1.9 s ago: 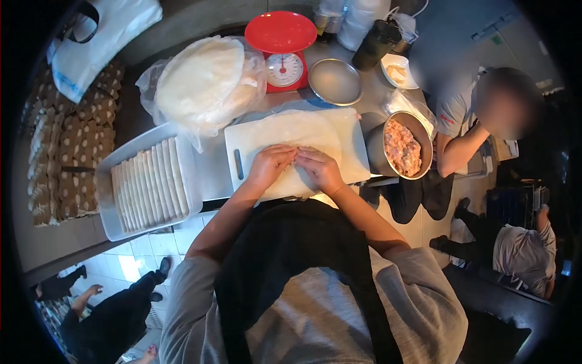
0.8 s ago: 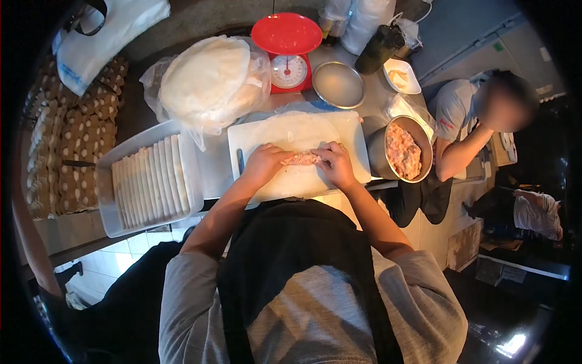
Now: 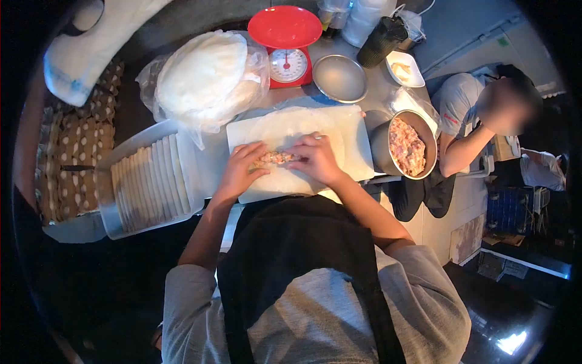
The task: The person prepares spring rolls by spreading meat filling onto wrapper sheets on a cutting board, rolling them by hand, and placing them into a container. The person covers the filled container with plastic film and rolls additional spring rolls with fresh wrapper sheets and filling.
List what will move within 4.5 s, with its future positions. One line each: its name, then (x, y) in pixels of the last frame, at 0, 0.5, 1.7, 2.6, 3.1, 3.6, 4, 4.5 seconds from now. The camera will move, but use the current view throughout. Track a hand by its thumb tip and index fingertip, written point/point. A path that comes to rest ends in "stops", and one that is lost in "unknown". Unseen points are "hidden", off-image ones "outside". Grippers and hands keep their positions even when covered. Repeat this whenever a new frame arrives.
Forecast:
strip of meat filling: (287, 158) (297, 156) (312, 155) (279, 157) (291, 154) (306, 154) stops
left hand: (264, 164)/(265, 148) (288, 167)/(289, 147) (298, 159)/(302, 147) (260, 167)/(261, 156) (285, 166)/(289, 153) (305, 164)/(306, 151) (323, 163)/(328, 149) (286, 163)/(286, 141)
right hand: (292, 164)/(290, 155) (308, 158)/(308, 152) (323, 162)/(322, 147) (290, 168)/(287, 155) (299, 159)/(299, 155) (318, 161)/(318, 156) (333, 159)/(333, 151) (332, 163)/(332, 146)

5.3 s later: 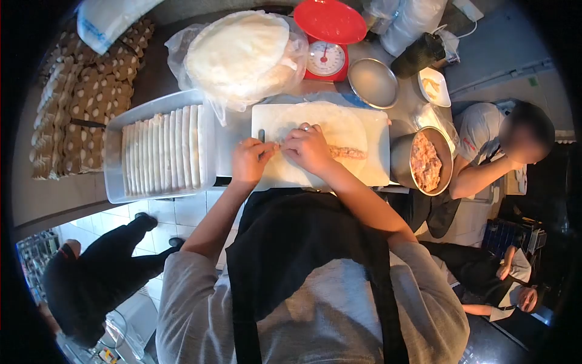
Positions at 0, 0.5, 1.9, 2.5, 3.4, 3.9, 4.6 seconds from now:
left hand: (270, 153)/(270, 142) (268, 154)/(266, 142) (316, 161)/(322, 144) (347, 162)/(352, 150) (308, 156)/(312, 143) (288, 159)/(291, 144) (272, 150)/(273, 143)
right hand: (287, 152)/(286, 148) (279, 154)/(277, 153) (335, 161)/(335, 148) (358, 161)/(359, 150) (352, 163)/(354, 149) (359, 163)/(358, 149) (364, 159)/(364, 152)

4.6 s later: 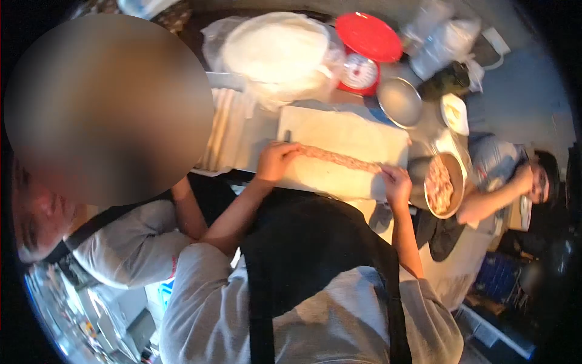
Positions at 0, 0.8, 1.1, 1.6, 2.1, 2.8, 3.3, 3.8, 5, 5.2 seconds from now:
left hand: (297, 152)/(298, 145) (335, 173)/(343, 164) (337, 171)/(347, 154) (339, 170)/(344, 158) (320, 167)/(321, 155) (335, 174)/(339, 159) (316, 171)/(319, 157) (318, 173)/(321, 158) (334, 169)/(345, 153) (334, 179)/(345, 156)
right hand: (383, 174)/(383, 167) (366, 148)/(368, 144) (364, 161)/(360, 152) (352, 172)/(350, 159) (336, 170)/(336, 157) (348, 176)/(349, 162) (344, 178)/(345, 162) (355, 182)/(357, 167) (353, 173)/(353, 151) (348, 190)/(354, 159)

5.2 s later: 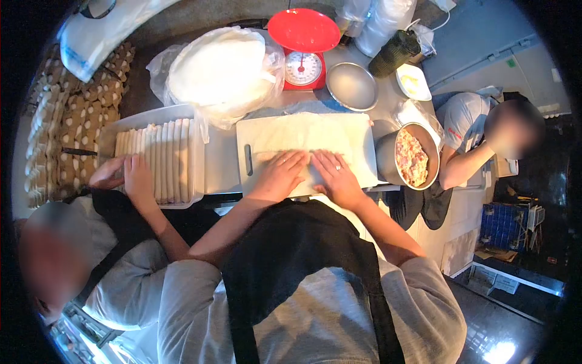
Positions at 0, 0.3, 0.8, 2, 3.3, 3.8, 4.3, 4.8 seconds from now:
spring roll wrapper: (307, 157) (306, 136) (304, 131) (301, 154) (300, 156) (301, 157) (309, 157) (316, 133)
left hand: (301, 181)/(307, 155) (300, 144)/(303, 117) (289, 140)/(292, 125) (284, 164)/(288, 146) (282, 165)/(279, 143) (282, 165)/(280, 144) (304, 181)/(306, 154) (310, 141)/(313, 103)
right hand: (318, 187)/(315, 156) (312, 147)/(317, 116) (323, 141)/(319, 124) (324, 136)/(327, 120) (319, 157)/(325, 140) (322, 156)/(330, 142) (357, 151)/(362, 140) (336, 144)/(341, 125)

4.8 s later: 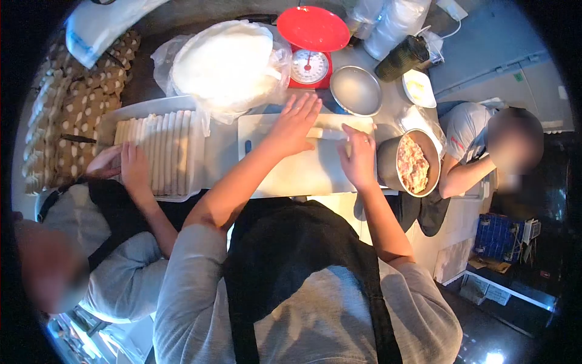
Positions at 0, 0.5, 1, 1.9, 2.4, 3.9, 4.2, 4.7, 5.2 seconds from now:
spring roll wrapper: (318, 133) (308, 123) (283, 137) (292, 146) (306, 171) (296, 146) (300, 152) (304, 157) (316, 164)
left hand: (312, 140)/(318, 103) (284, 171)/(281, 154) (295, 134)/(294, 133) (315, 157)/(301, 158) (341, 189)/(320, 183) (317, 168)/(309, 159) (323, 159)/(314, 155) (327, 170)/(312, 165) (339, 182)/(329, 174)
right hand: (339, 146)/(345, 127) (301, 134)/(299, 115) (293, 162)/(296, 147) (342, 191)/(313, 150) (355, 184)/(313, 165) (331, 132)/(323, 116) (302, 187)/(303, 158) (321, 178)/(313, 155) (335, 182)/(319, 161)

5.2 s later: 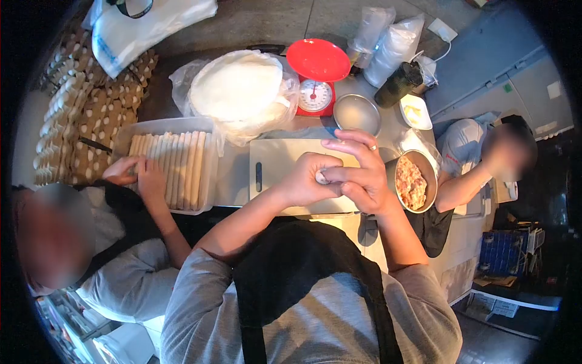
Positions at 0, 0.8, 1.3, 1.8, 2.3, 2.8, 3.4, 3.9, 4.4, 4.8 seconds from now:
spring roll wrapper: (323, 177) (302, 155) (304, 172) (296, 176) (285, 156) (242, 152) (211, 161) (184, 166) (201, 173) (196, 173)
left hand: (342, 194)/(333, 187) (320, 130)/(313, 135) (250, 164)/(240, 156) (232, 198)/(221, 191) (197, 174)/(196, 168) (211, 175)/(211, 170) (208, 185)/(220, 171) (205, 168)/(217, 166) (195, 185)/(201, 180) (189, 184)/(194, 177)
right hand: (339, 188)/(326, 174) (316, 178)/(325, 140) (317, 185)/(310, 167) (304, 185)/(296, 173) (285, 155)/(277, 144) (241, 146)/(237, 134) (203, 151)/(205, 143) (174, 162)/(180, 152) (193, 167)/(207, 157) (189, 190)/(195, 180)

